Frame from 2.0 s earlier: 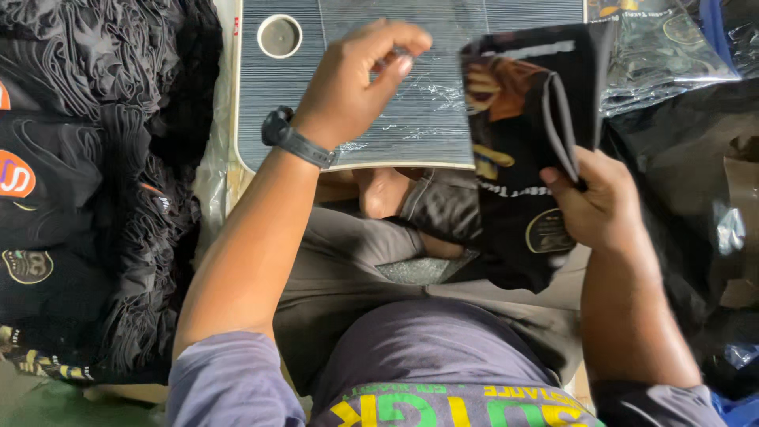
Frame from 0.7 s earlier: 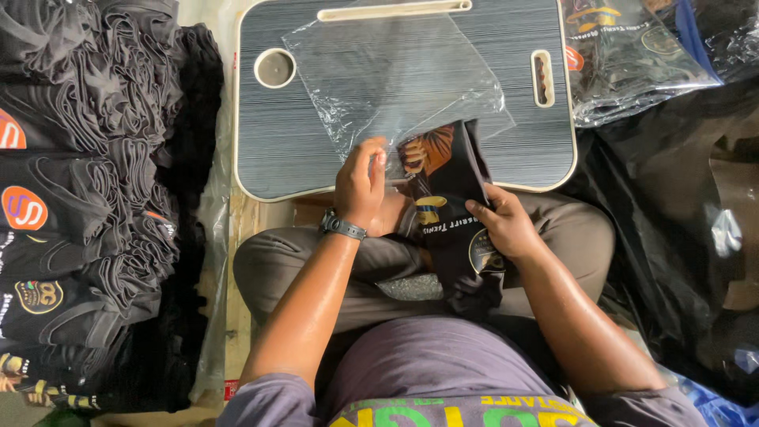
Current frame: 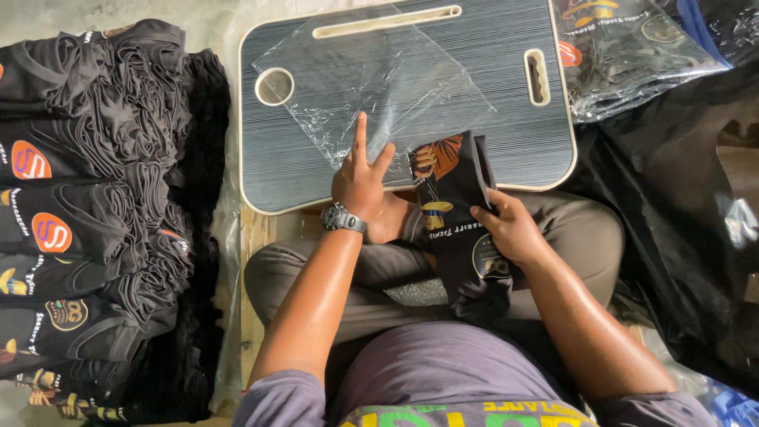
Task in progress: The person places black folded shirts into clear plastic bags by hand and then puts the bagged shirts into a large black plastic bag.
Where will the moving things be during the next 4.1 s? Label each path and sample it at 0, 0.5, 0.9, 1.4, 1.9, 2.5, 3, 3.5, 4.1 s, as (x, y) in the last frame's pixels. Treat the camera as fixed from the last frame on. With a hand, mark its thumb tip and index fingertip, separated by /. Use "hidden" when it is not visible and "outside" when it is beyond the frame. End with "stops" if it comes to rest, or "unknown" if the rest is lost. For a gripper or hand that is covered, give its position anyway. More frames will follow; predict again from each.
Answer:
black folded printed shirt: (464, 219) (450, 201) (428, 203) (426, 180) (452, 136) (597, 114) (439, 83) (412, 122) (399, 137)
clear plastic bag: (374, 85) (367, 75) (372, 82) (360, 86) (460, 119) (602, 146) (464, 93) (437, 112) (426, 122)
left hand: (384, 164)/(376, 148) (374, 178)/(372, 123) (386, 176)/(382, 129) (434, 187)/(449, 157) (436, 202)/(414, 100) (506, 293)/(500, 181) (386, 190)/(407, 176) (417, 193)/(409, 179) (388, 174)/(385, 172)
right hand: (469, 217)/(463, 205) (455, 203)/(447, 187) (444, 231)/(425, 216) (449, 217)/(441, 209) (436, 219)/(450, 202) (642, 158)/(704, 100) (426, 98)/(413, 76) (402, 129)/(404, 110) (391, 140)/(392, 135)

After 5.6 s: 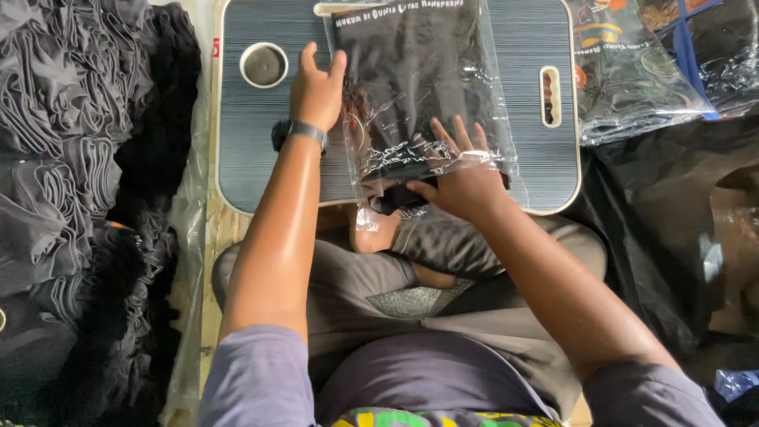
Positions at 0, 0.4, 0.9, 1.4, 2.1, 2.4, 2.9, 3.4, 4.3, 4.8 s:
black folded printed shirt: (415, 101) (421, 99) (423, 101) (412, 104) (417, 97) (412, 89) (412, 85) (418, 94) stops
left hand: (341, 60)/(315, 52) (376, 237)/(361, 221) (375, 221)/(376, 227) (399, 229)/(406, 231) (432, 281)/(428, 277) (447, 190)/(464, 160) (440, 158)/(448, 149) (417, 209)/(422, 178) (354, 205)/(354, 205) (354, 188)/(344, 169)
right hand: (411, 194)/(418, 145) (420, 231)/(419, 165) (394, 210)/(393, 193) (400, 211)/(402, 153) (439, 247)/(429, 226) (475, 204)/(489, 191) (469, 180)/(472, 157) (487, 229)/(489, 184) (504, 211)/(496, 200) (498, 190)/(508, 180)

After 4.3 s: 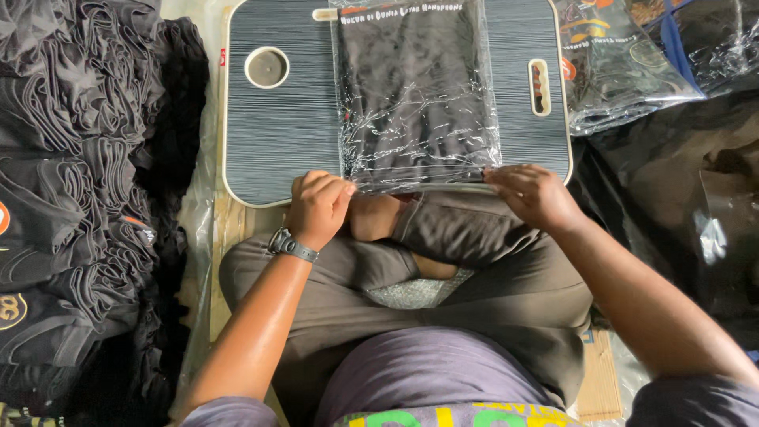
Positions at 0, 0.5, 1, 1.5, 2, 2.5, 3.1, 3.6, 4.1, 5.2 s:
black folded printed shirt: (413, 93) (415, 90) (418, 86) (421, 92) (429, 114) (437, 109) (419, 117) (422, 116) (422, 132) hidden
clear plastic bag: (414, 93) (415, 90) (418, 86) (421, 92) (429, 114) (437, 109) (419, 117) (422, 116) (422, 132) hidden
left hand: (353, 194)/(353, 194) (352, 178)/(342, 160) (352, 175)/(355, 172) (347, 180)/(353, 175) (357, 209)/(366, 201) outside/(312, 14) (411, 77)/(392, 47) (390, 64)/(374, 37) (375, 203)/(365, 165) (343, 174)/(337, 142)
right hand: (496, 195)/(488, 185) (492, 178)/(501, 169) (381, 213)/(381, 168) (468, 204)/(470, 169) (499, 207)/(492, 195) (570, 11)/(584, 23) (418, 73)/(438, 39) (445, 55)/(464, 23) (477, 231)/(484, 201) unknown

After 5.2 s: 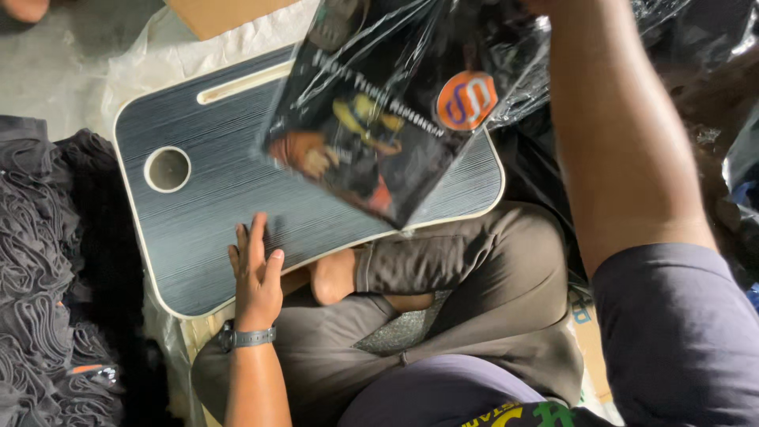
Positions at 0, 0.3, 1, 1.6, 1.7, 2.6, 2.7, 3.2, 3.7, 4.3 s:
clear plastic bag: hidden hidden hidden hidden hidden hidden hidden (740, 171) (312, 166) (281, 162)
left hand: (275, 257)/(262, 223) (280, 260)/(266, 221) (290, 263)/(275, 226) (296, 263)/(285, 228) (296, 264)/(285, 228) (453, 238)/(456, 214) (454, 239)/(461, 212) (464, 236)/(466, 205) (149, 291)/(189, 226) (245, 273)/(201, 251)

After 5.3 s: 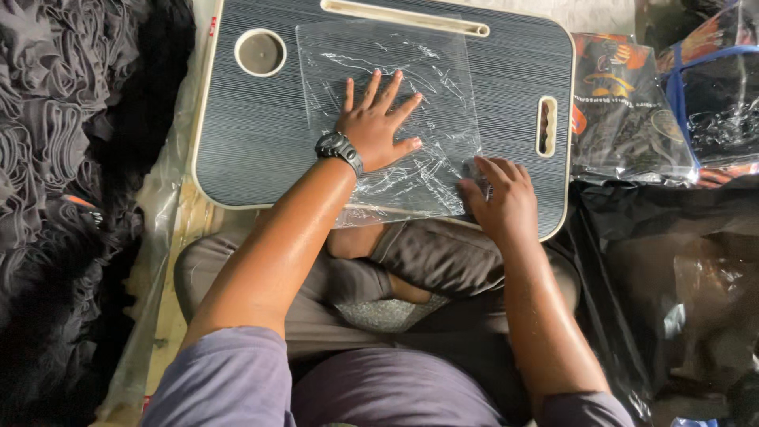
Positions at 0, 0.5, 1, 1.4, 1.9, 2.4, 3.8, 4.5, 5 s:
clear plastic bag: (389, 119) (390, 119) (430, 116) (426, 51) (402, 97) (410, 101) (404, 96) stops
left hand: (422, 146)/(422, 100) (421, 147)/(420, 101) (406, 90)/(407, 60) (326, 69)/(383, 40) (343, 137)/(337, 82) (348, 134)/(341, 98) (395, 196)/(402, 146) stops
right hand: (460, 191)/(473, 167) (486, 185)/(489, 166) (538, 125)/(539, 121) (373, 144)/(364, 134) (367, 204)/(366, 168) (349, 192)/(349, 175) (429, 172)/(426, 153) (492, 193)/(493, 168) (458, 158)/(461, 155)

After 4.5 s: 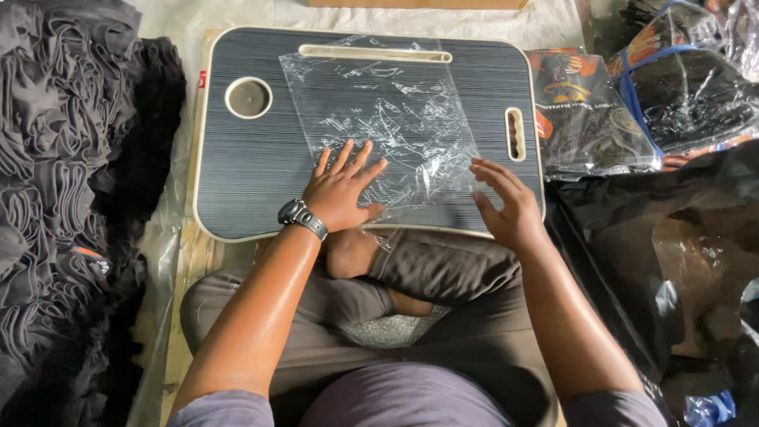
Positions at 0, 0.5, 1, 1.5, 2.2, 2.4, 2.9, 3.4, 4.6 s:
clear plastic bag: (379, 128) (377, 124) (390, 128) (382, 126) (405, 140) (387, 136) (379, 139) (385, 141) (377, 139)
left hand: (384, 212)/(385, 168) (385, 213)/(383, 165) (381, 213)/(383, 164) (383, 218)/(382, 165) (383, 218)/(381, 163) (382, 223)/(379, 166) (381, 222)/(386, 173) (364, 225)/(363, 222) (359, 223)/(363, 225)
right hand: (471, 197)/(468, 174) (438, 170)/(439, 166) (477, 204)/(476, 203) (477, 200)/(466, 192) (502, 242)/(493, 233) (512, 224)/(503, 220) (401, 179)/(408, 139) (397, 185)/(408, 139) (374, 154)/(400, 122)

